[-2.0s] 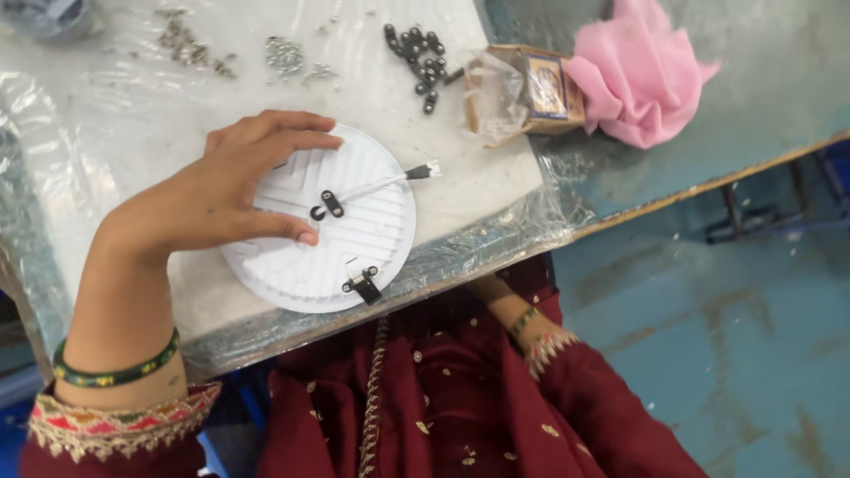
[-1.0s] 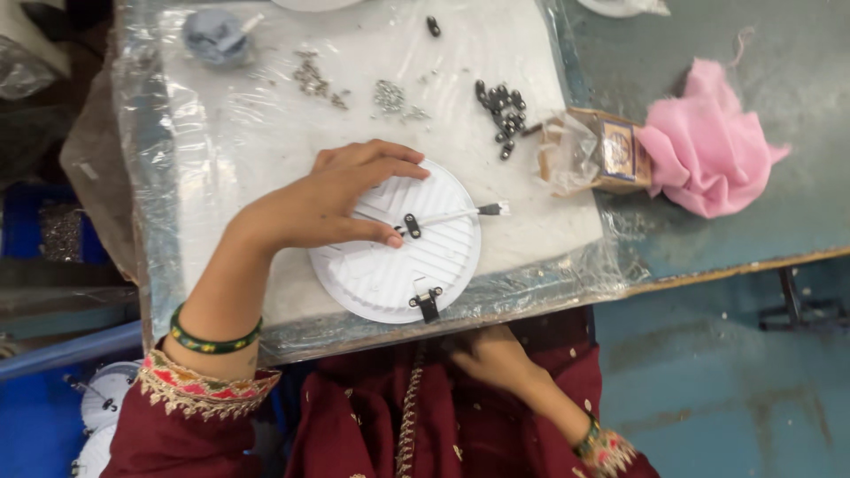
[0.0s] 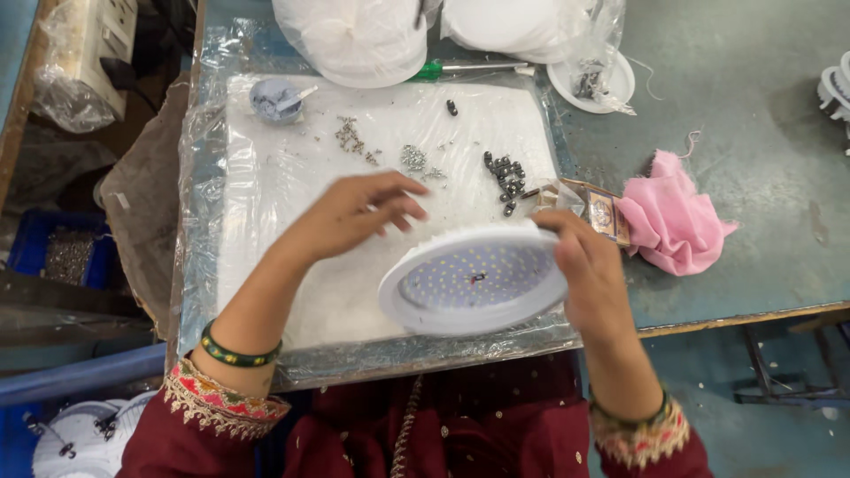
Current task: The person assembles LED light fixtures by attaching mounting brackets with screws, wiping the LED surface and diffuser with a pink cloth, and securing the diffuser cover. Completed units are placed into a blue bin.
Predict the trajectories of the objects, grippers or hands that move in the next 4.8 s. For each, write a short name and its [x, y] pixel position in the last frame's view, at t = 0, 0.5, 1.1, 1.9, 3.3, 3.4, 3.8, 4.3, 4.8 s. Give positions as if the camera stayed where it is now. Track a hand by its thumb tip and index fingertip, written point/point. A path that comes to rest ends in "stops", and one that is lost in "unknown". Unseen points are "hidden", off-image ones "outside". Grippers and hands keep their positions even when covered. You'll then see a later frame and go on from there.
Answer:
round white LED light fixture: [478, 278] [416, 266] [412, 258] [410, 258] stops
pink cloth: [671, 219] [671, 219] [655, 207] [473, 254] [375, 293] [383, 313] [349, 292] [391, 306] [461, 265]
left hand: [414, 212]/[427, 199] [382, 168]/[384, 154] [402, 208]/[394, 186] [401, 196]/[398, 192] [385, 178]/[362, 161] [386, 182]/[368, 169] [386, 190]/[387, 190] stops
right hand: [553, 246]/[526, 236] [469, 155]/[469, 146] [667, 218]/[682, 194] [463, 321]/[472, 267] [394, 349]/[361, 327] [415, 365]/[384, 341] [377, 326]/[342, 309] [418, 361]/[384, 332] [492, 316]/[467, 287]

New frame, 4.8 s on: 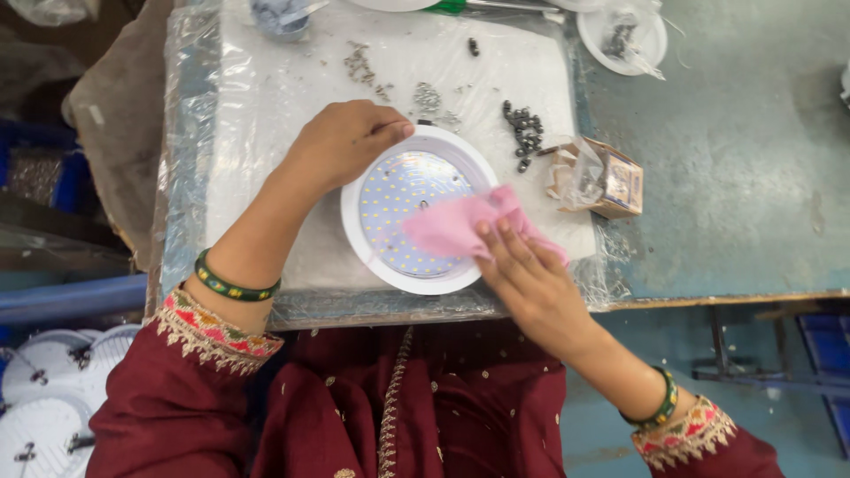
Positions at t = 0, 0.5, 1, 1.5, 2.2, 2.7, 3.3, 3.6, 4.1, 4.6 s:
pink cloth: [473, 226] [704, 136] [665, 169] stops
clear plastic bag of metal parts: [627, 32] [627, 32] [627, 32] [627, 32] [627, 32] [627, 32] [627, 32] [627, 32] [627, 32] outside
left hand: [409, 128]/[405, 132] [416, 119]/[410, 120] [411, 115]/[410, 116] [401, 108]/[400, 101] [409, 133]/[405, 122] [415, 162]/[409, 147] [480, 143]/[466, 119] [455, 113]/[449, 95] [386, 3]/[391, 5] [418, 42]/[414, 38]
right hand: [506, 278]/[484, 247] [723, 185]/[749, 157] [469, 313]/[472, 304] [468, 275]/[471, 267] [475, 292]/[474, 282] [467, 297]/[467, 296] [467, 304]/[465, 294] [485, 343]/[475, 327] [561, 170]/[552, 156] outside

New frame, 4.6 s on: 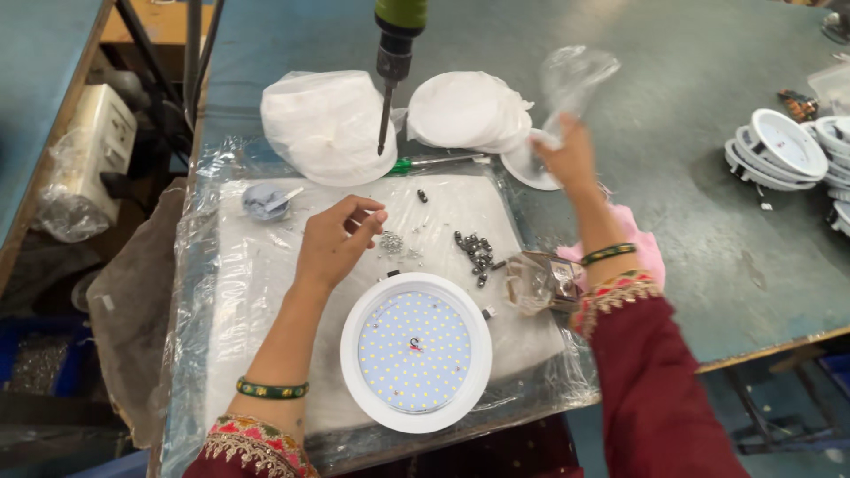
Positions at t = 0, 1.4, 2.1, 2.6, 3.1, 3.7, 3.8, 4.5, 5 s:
round white diffuser cover: [534, 159] [534, 188] [568, 190] [436, 204] [373, 227] [352, 214] [345, 215] [333, 215] [334, 212]
clear plastic bag of metal parts: [574, 90] [605, 197] stops
left hand: [383, 216]/[380, 211] [390, 238]/[388, 235] [402, 238]/[400, 228] [364, 263]/[355, 180] [361, 263]/[384, 194] [346, 255]/[388, 189] [343, 251]/[385, 187] [339, 241]/[375, 196] [346, 237]/[381, 193]
right hand: [531, 138]/[563, 113] [532, 227]/[538, 216] [619, 195]/[606, 193] [467, 262]/[477, 246] [393, 307]/[408, 300] [405, 305]/[419, 283] [435, 333]/[446, 306] [476, 398]/[477, 384] [473, 405]/[477, 388]

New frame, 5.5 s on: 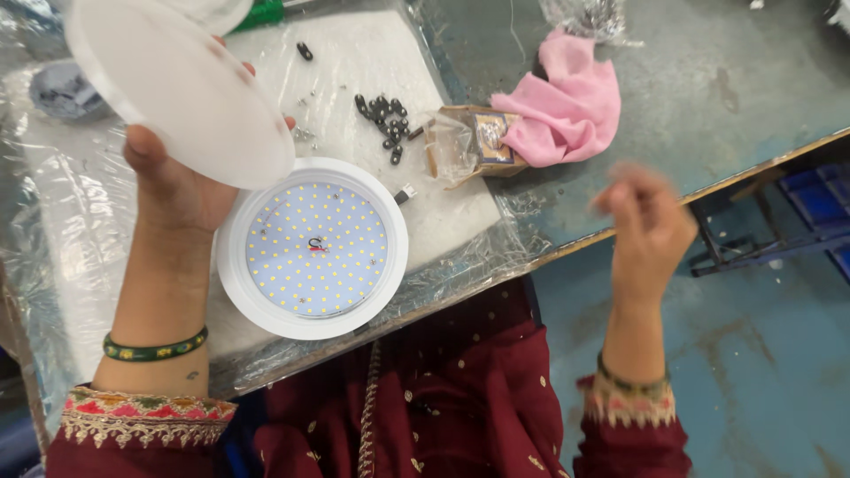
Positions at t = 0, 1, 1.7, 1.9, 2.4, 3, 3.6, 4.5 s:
pink cloth: [564, 106] [388, 204] [367, 178] [367, 165] [372, 220] [383, 224] [604, 95] [529, 84]
round white diffuser cover: [182, 88] [282, 178] [271, 199] [296, 204] [307, 199] [322, 199] [330, 229] [351, 209]
left hand: [135, 146]/[212, 55] [237, 273]/[265, 79] [176, 301]/[293, 101] [233, 321]/[292, 99] [267, 328]/[292, 100] [291, 314]/[292, 101] [251, 354]/[338, 139] [326, 304]/[332, 120]
right hand: [596, 199]/[602, 191] [315, 188]/[308, 113] [356, 252]/[346, 188] [348, 219]/[349, 146] [356, 298]/[319, 282] [363, 303]/[324, 292] [630, 49]/[629, 23] [311, 327]/[328, 217]

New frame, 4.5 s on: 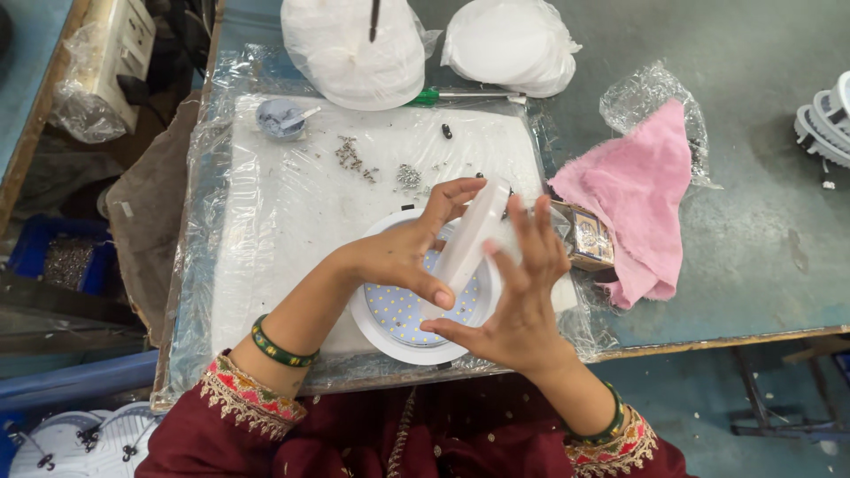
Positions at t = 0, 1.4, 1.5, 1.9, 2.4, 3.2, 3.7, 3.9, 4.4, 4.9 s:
pink cloth: [635, 197] [635, 197] [635, 197] [635, 197] [635, 197] [685, 317] [444, 314] [429, 412] [696, 242] [651, 222]
round white diffuser cover: [470, 246] [428, 280] stops
left hand: [447, 306]/[476, 180] [440, 216]/[428, 186] [440, 217]/[428, 186] [441, 217]/[430, 185] [435, 201]/[416, 178] [433, 224]/[419, 213] [429, 223]/[416, 210] [428, 221]/[417, 209] [428, 218]/[411, 201] [416, 226]/[396, 214]
right hand: [421, 324]/[486, 237] [413, 340]/[473, 312] [413, 340]/[472, 309] [418, 344]/[472, 295] [512, 319]/[568, 273] [678, 250]/[695, 243] [388, 383]/[377, 298] outside/[347, 468] [682, 253]/[723, 224] [445, 414]/[515, 302]

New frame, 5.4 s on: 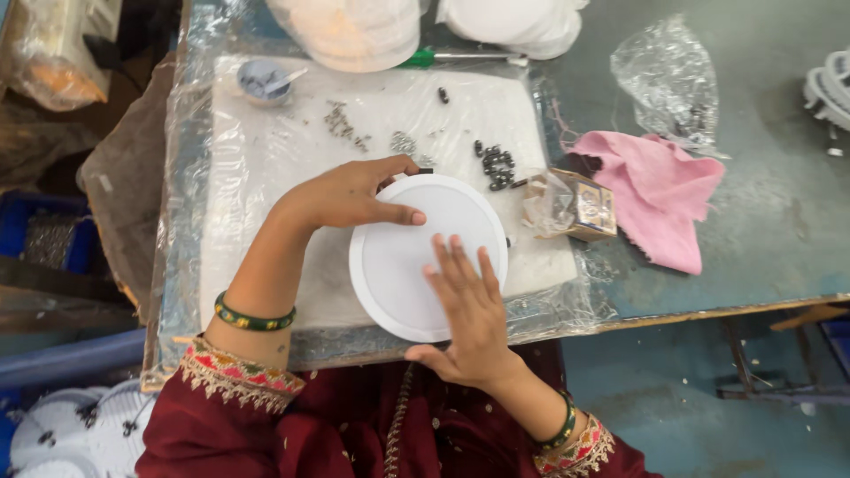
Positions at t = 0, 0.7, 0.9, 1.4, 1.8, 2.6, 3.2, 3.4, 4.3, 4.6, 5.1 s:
round white LED light fixture: [428, 258] [483, 245] [475, 259] [479, 342] [473, 349] [466, 351] [464, 349] [470, 350] [466, 351] [463, 348] [451, 353]
round white diffuser cover: [429, 258] [482, 263] hidden hidden hidden hidden hidden hidden hidden hidden hidden
left hand: [421, 221]/[419, 182] [481, 256]/[483, 207] [490, 288]/[491, 227] [472, 358]/[487, 298] [472, 378]/[485, 324] [474, 383]/[487, 331] [476, 382]/[484, 325] [471, 371]/[478, 301] [448, 388]/[472, 294] [450, 387]/[471, 294] [451, 387]/[463, 286]
right hand: [407, 346]/[435, 261] [500, 261]/[522, 218] [489, 276]/[501, 231] [477, 386]/[515, 322] [497, 337]/[506, 329] [490, 346]/[506, 329] [489, 340]/[508, 326] [495, 321]/[533, 287] [468, 192]/[462, 182] [449, 186]/[451, 180] [543, 265]/[530, 256]

